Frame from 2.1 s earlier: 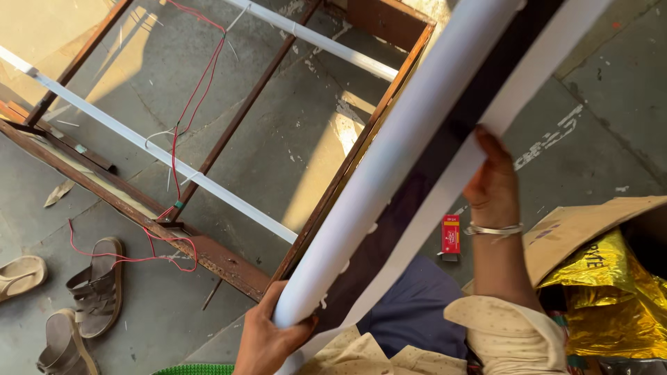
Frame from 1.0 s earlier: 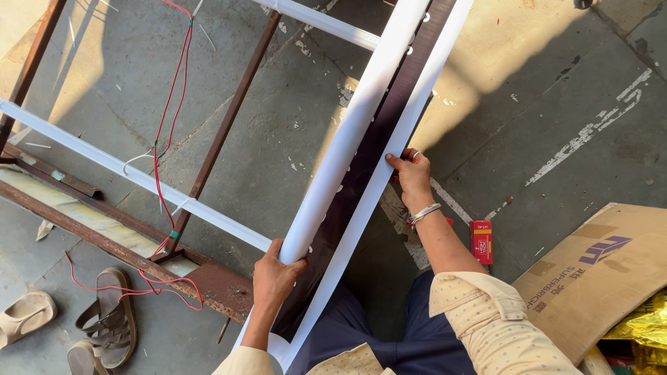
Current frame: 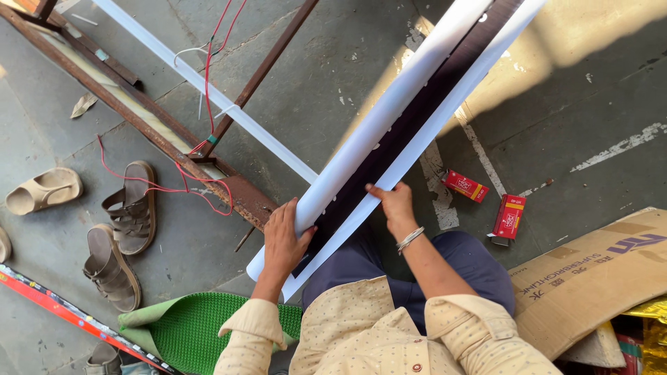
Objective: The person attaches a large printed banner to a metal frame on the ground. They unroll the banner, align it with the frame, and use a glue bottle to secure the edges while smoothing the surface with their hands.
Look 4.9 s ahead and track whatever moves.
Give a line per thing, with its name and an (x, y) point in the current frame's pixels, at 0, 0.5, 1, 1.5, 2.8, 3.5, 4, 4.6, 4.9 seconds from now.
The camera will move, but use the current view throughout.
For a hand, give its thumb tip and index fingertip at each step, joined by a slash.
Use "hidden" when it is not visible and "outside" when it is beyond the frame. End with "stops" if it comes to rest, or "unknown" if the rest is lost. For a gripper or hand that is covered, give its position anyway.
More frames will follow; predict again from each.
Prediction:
rolled printed banner: (388, 144) (372, 155) (371, 147) (370, 183) (400, 134) (415, 112) (481, 34) outside outside
red wire attached to tube lights: (203, 146) (174, 173) (176, 169) (198, 118) stops
left hand: (319, 223)/(297, 189) (209, 206)/(148, 206) (127, 254)/(99, 260) (289, 281)/(237, 223) (314, 223)/(272, 179) (337, 200)/(290, 154) (390, 206)/(365, 198) outside outside
right hand: (356, 174)/(366, 172) (319, 211)/(330, 209) (322, 205)/(336, 202) (325, 244)/(342, 236) (338, 198)/(349, 206) (402, 162)/(454, 134) (552, 88)/(559, 74) outside outside

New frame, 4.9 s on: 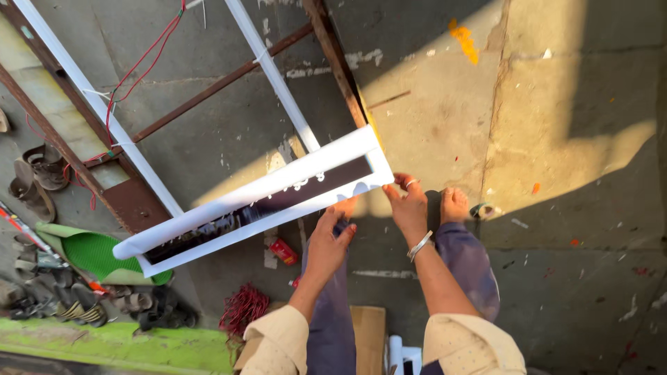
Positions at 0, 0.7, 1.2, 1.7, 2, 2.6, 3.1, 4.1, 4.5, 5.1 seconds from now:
rolled printed banner: (258, 205) (243, 224) (245, 238) (236, 228) (240, 227) (244, 229) (245, 230) (251, 225) stops
left hand: (356, 219)/(344, 203) (345, 164)/(302, 141) (343, 166)/(321, 156) (362, 179)/(346, 168) (355, 185)/(352, 181) (357, 191)/(359, 195) (362, 191)/(357, 178) (376, 193)/(366, 169) stops
right hand: (382, 179)/(394, 167) (370, 135)/(387, 118) (363, 170)/(365, 159) (371, 158)/(376, 160) (377, 158)/(382, 160) (370, 168)/(379, 168) (366, 169)/(376, 172) (373, 169)/(384, 166) (371, 168)/(386, 166) (368, 162)/(374, 161)

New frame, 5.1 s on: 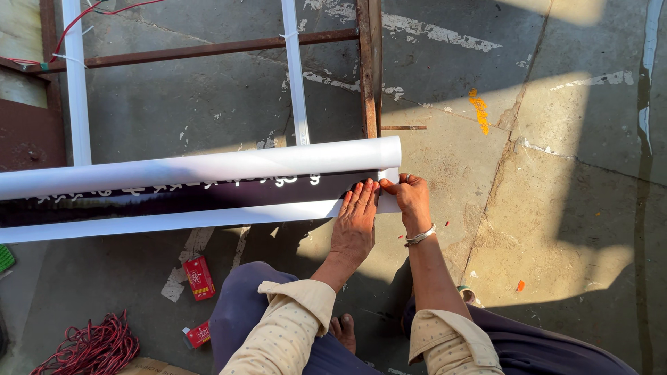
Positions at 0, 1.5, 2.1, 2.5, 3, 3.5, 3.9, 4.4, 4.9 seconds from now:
small white glue bottle: hidden hidden (407, 329) (432, 194) (414, 182) (417, 178) stops
left hand: (375, 204)/(380, 172) (369, 203)/(378, 173) (364, 189)/(367, 179) (365, 194)/(368, 191) (367, 190)/(368, 177) stops
right hand: (374, 172)/(382, 173) (402, 155)/(412, 149) (443, 312)/(404, 299) (429, 192)/(430, 182) (403, 175)/(407, 171) (406, 173)/(409, 169) stops

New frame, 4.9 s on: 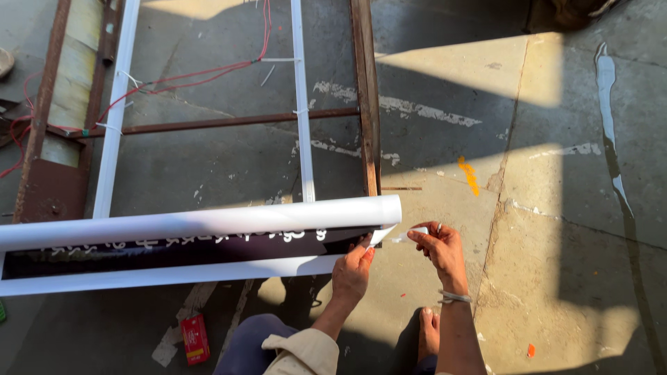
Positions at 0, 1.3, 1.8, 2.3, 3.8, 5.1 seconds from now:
rolled printed banner: (196, 245) (208, 246) (214, 243) (216, 244) (215, 222) (223, 231)
small white glue bottle: (416, 233) (453, 226) (409, 241) (408, 241) (444, 249) outside
left hand: (373, 248)/(372, 235) (381, 262)/(381, 238) (380, 266)/(381, 239) (388, 277)/(381, 242) (434, 256)/(429, 219) (405, 255)/(407, 227)
right hand: (407, 230)/(408, 227) (450, 220)/(448, 218) (377, 238)/(400, 229) (379, 238)/(397, 227) (428, 236)/(439, 230) (446, 333)/(451, 321)

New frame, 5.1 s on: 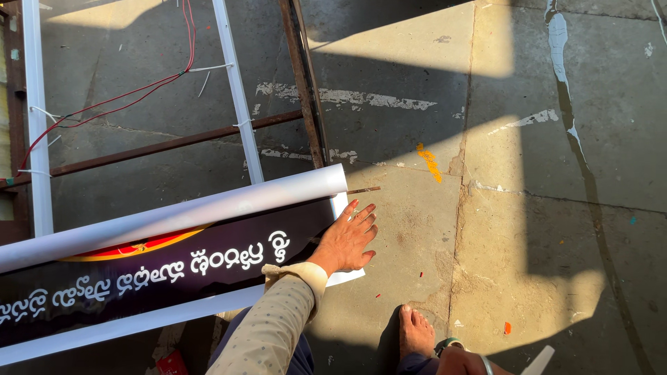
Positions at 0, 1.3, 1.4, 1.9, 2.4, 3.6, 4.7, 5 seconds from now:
rolled printed banner: (177, 267) (174, 256) (174, 255) (170, 255) (165, 256) (120, 268) (132, 270) (134, 289)
left hand: (373, 255)/(373, 225) (367, 250)/(372, 227) (367, 251)/(372, 228) (370, 256)/(360, 238) (369, 253)/(359, 241) (372, 246)/(365, 240) (367, 247)/(368, 240) (375, 238)/(387, 215)
right hand: (425, 322)/(428, 310) (412, 348)/(385, 322) (415, 346)/(389, 319) (415, 344)/(391, 316) (413, 339)/(391, 314) (434, 353)/(408, 311) outside/(406, 333) outside/(402, 345)

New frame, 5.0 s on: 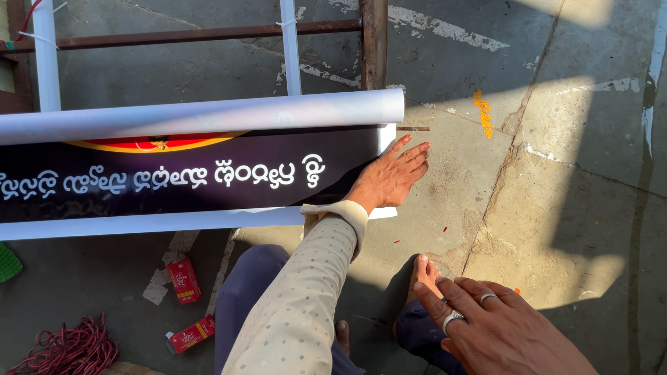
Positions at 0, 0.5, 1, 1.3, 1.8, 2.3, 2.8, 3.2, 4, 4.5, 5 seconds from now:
rolled printed banner: (190, 165) (182, 187) (184, 175) (202, 155) (151, 21) outside outside outside outside (338, 112) (315, 72)
left hand: (413, 179)/(430, 158) (384, 201)/(386, 171) (380, 213)/(378, 179) (370, 197)/(376, 180) (376, 195)/(383, 169) (430, 198)/(411, 211) (449, 46)/(435, 70) outside outside outside outside
right hand: (448, 335)/(427, 286) (436, 339)/(417, 286) (431, 338)/(413, 288) (439, 312)/(421, 268) (404, 266)/(390, 225) (523, 266)/(505, 253) (581, 26)/(559, 32) outside (376, 7)/(348, 45) (323, 100)/(341, 131) (331, 35)/(337, 84)

